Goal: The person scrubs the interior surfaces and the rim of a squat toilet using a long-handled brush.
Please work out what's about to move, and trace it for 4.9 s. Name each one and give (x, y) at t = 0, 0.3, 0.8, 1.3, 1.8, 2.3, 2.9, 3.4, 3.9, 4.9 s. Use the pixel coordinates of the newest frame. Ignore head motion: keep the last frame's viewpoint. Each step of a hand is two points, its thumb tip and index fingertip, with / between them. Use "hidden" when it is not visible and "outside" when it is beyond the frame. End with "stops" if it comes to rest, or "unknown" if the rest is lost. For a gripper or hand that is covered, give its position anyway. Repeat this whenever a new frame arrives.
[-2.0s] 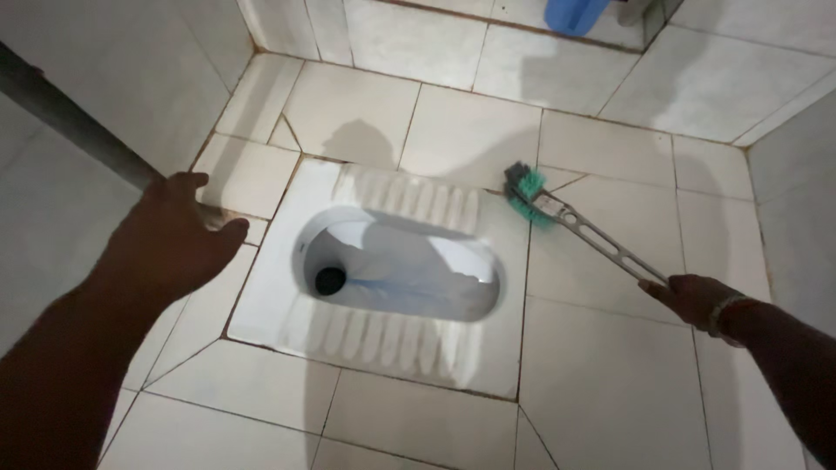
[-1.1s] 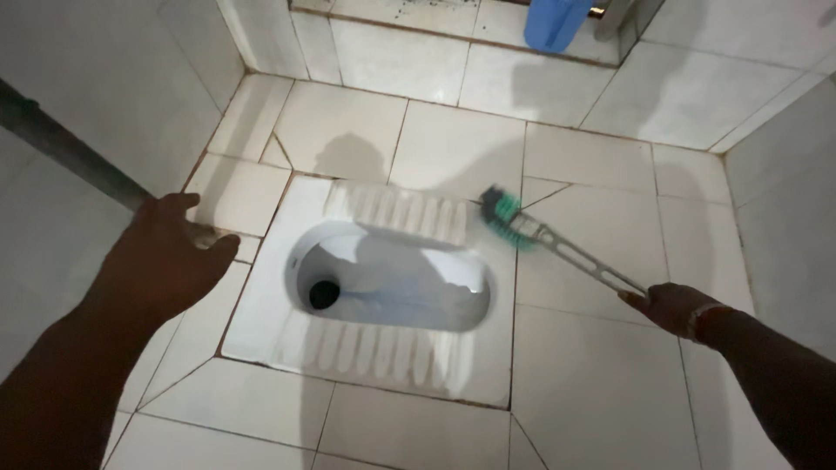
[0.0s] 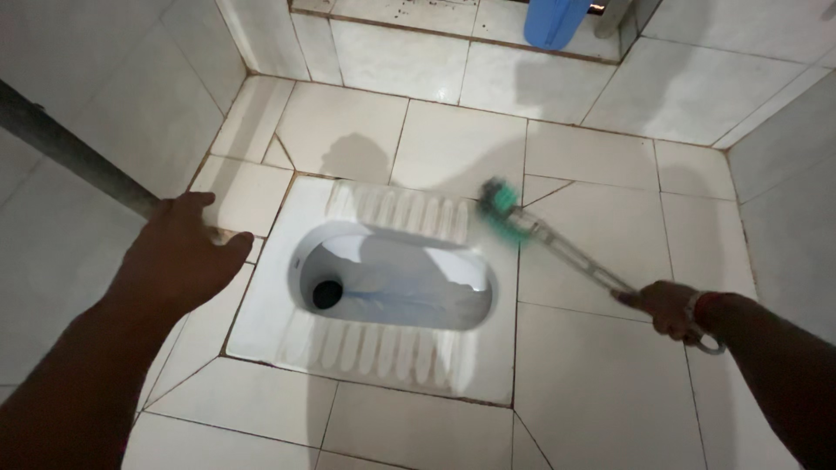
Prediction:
long-handled gray toilet brush with green bristles: (575, 258) (577, 244) (552, 236) (561, 239) (573, 233) (573, 233) (565, 239) (553, 254) (571, 278) (576, 265)
left hand: (247, 243)/(201, 201) (256, 241)/(212, 199) (431, 245)/(409, 223) (748, 351)/(724, 330) outside/(792, 367) (833, 383)/(774, 363) (528, 292)/(509, 229) (299, 262)/(268, 214) (262, 298)/(232, 258) (242, 291)/(213, 256)
right hand: (618, 300)/(642, 320) (618, 291)/(643, 310) (599, 265)/(618, 304) (600, 270)/(614, 311) (606, 258)/(614, 302) (603, 259)/(623, 306) (591, 269)/(603, 308) (604, 287)/(632, 311) (669, 327)/(630, 301) (637, 304)/(653, 312)

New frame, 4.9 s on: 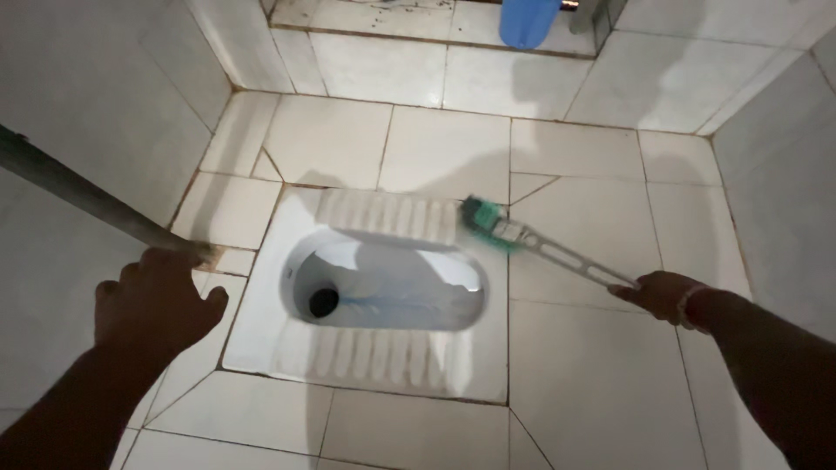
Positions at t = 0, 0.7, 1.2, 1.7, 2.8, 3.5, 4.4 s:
right hand: (620, 290)/(636, 297) (605, 288)/(636, 310) (606, 301)/(640, 323) (607, 301)/(638, 321) (613, 286)/(653, 307) (619, 277)/(652, 300) (603, 283)/(637, 304)

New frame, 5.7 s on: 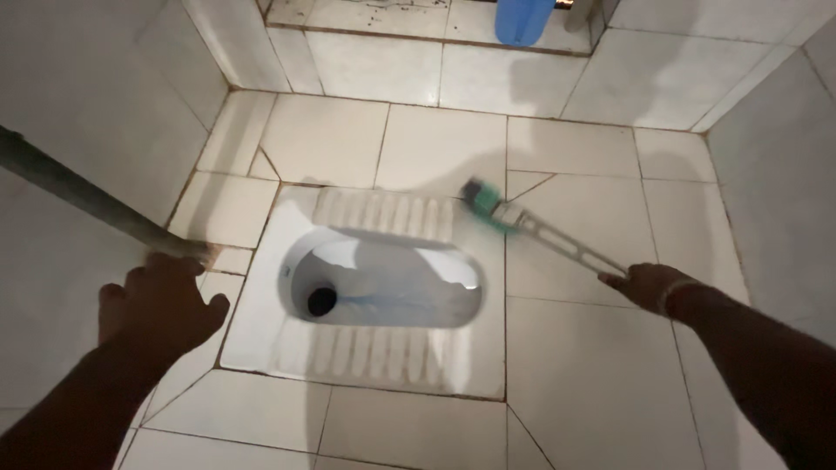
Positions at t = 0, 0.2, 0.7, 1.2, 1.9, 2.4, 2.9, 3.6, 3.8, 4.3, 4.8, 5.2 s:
long-handled gray toilet brush with green bristles: (556, 240) (533, 250) (534, 235) (503, 235) (493, 228) (507, 243) (502, 242) (524, 221) (514, 240) (512, 241) (524, 237) (539, 236)
right hand: (598, 286)/(627, 294) (586, 280)/(618, 297) (591, 283)/(595, 277) (550, 265)/(586, 276) (540, 262)/(572, 267) (569, 264)/(571, 257) (555, 262)/(592, 270) (561, 253)/(592, 269) (562, 258)/(590, 268) (559, 261)/(591, 270) (568, 262)/(605, 279) (582, 269)/(620, 288)

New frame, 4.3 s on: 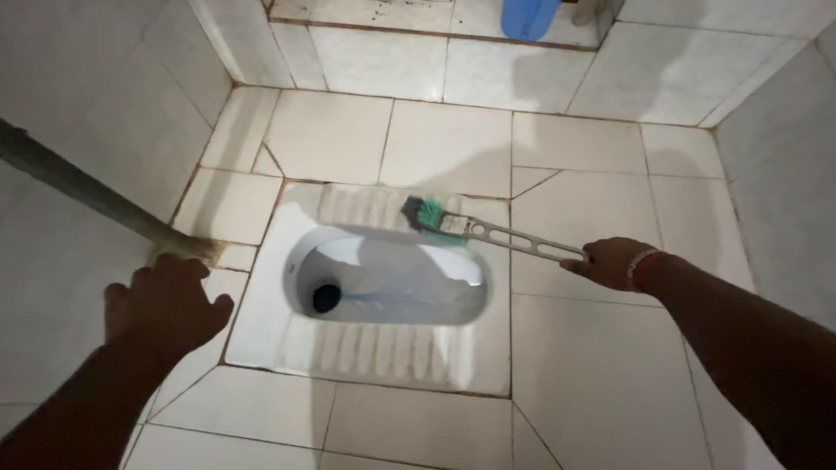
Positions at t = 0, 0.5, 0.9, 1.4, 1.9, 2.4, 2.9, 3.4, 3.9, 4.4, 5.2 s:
long-handled gray toilet brush with green bristles: (515, 242) (527, 237) (542, 236) (557, 247) (557, 257) (556, 253) (571, 238) (561, 252) (548, 257) (549, 250) (471, 311)
right hand: (563, 261)/(594, 271) (572, 262)/(608, 279) (586, 270)/(624, 289) (602, 283)/(641, 305) (613, 284)/(646, 300) (614, 287)/(644, 302) (623, 286)/(646, 301) (610, 289)/(643, 311) (603, 289)/(640, 304) (604, 280)/(631, 299) (501, 320)/(540, 323)

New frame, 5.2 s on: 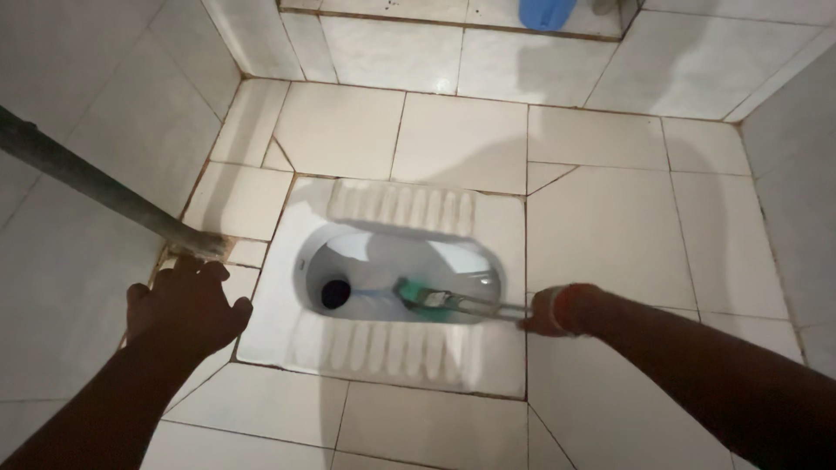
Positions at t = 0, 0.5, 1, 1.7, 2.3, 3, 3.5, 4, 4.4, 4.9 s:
long-handled gray toilet brush with green bristles: (486, 308) (490, 297) (509, 286) (472, 274) (466, 262) (431, 260) (466, 261) (473, 294) (475, 281) (473, 288)
left hand: (241, 306)/(216, 271) (246, 304)/(220, 273) (284, 268)/(247, 234) (289, 271)/(246, 239) (293, 203)/(252, 169) (299, 221)/(255, 188) (302, 226)/(260, 196) (300, 223)/(255, 189) (311, 225)/(270, 188) (319, 225)/(278, 188)
right hand: (518, 318)/(557, 322) (518, 307)/(548, 308) (560, 288)/(580, 292) (522, 289)/(530, 293) (508, 270)/(535, 272) (480, 265)/(505, 267) (514, 269)/(548, 279) (513, 300)/(554, 313) (519, 289)/(564, 297) (515, 299)/(549, 306)

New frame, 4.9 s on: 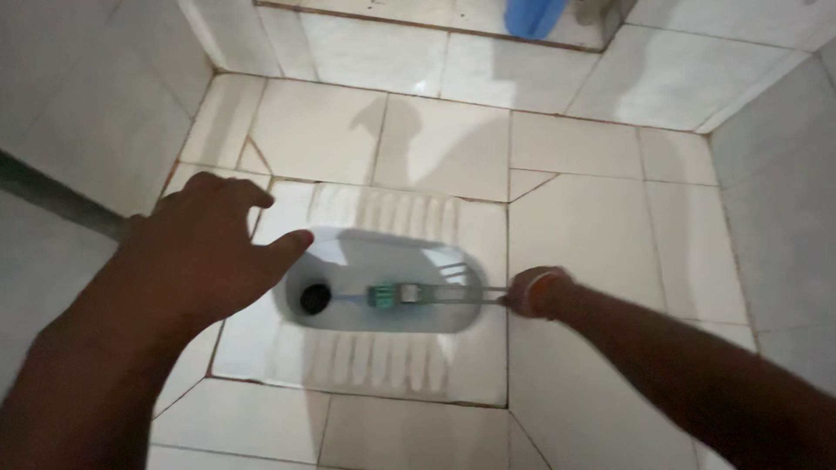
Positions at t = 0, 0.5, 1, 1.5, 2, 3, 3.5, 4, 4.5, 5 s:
long-handled gray toilet brush with green bristles: (455, 295) (447, 295) (420, 295) (398, 313) (423, 304) (444, 273) (458, 266) (461, 261) (472, 277) (486, 294)
left hand: (302, 242)/(254, 200) (287, 248)/(236, 211) (277, 249)/(227, 214) (263, 259)/(210, 224) (260, 258)/(207, 229) (287, 254)/(237, 219) (289, 256)/(237, 215) (294, 255)/(240, 215) (292, 243)/(239, 201) (294, 241)/(246, 203)
right hand: (496, 305)/(530, 311) (496, 303)/(531, 308) (478, 304)/(466, 289) (459, 316)/(450, 312) (477, 313)/(481, 302) (491, 280)/(523, 283) (502, 269)/(538, 274) (508, 270)/(539, 269) (513, 276)/(546, 273) (537, 295)/(575, 300)

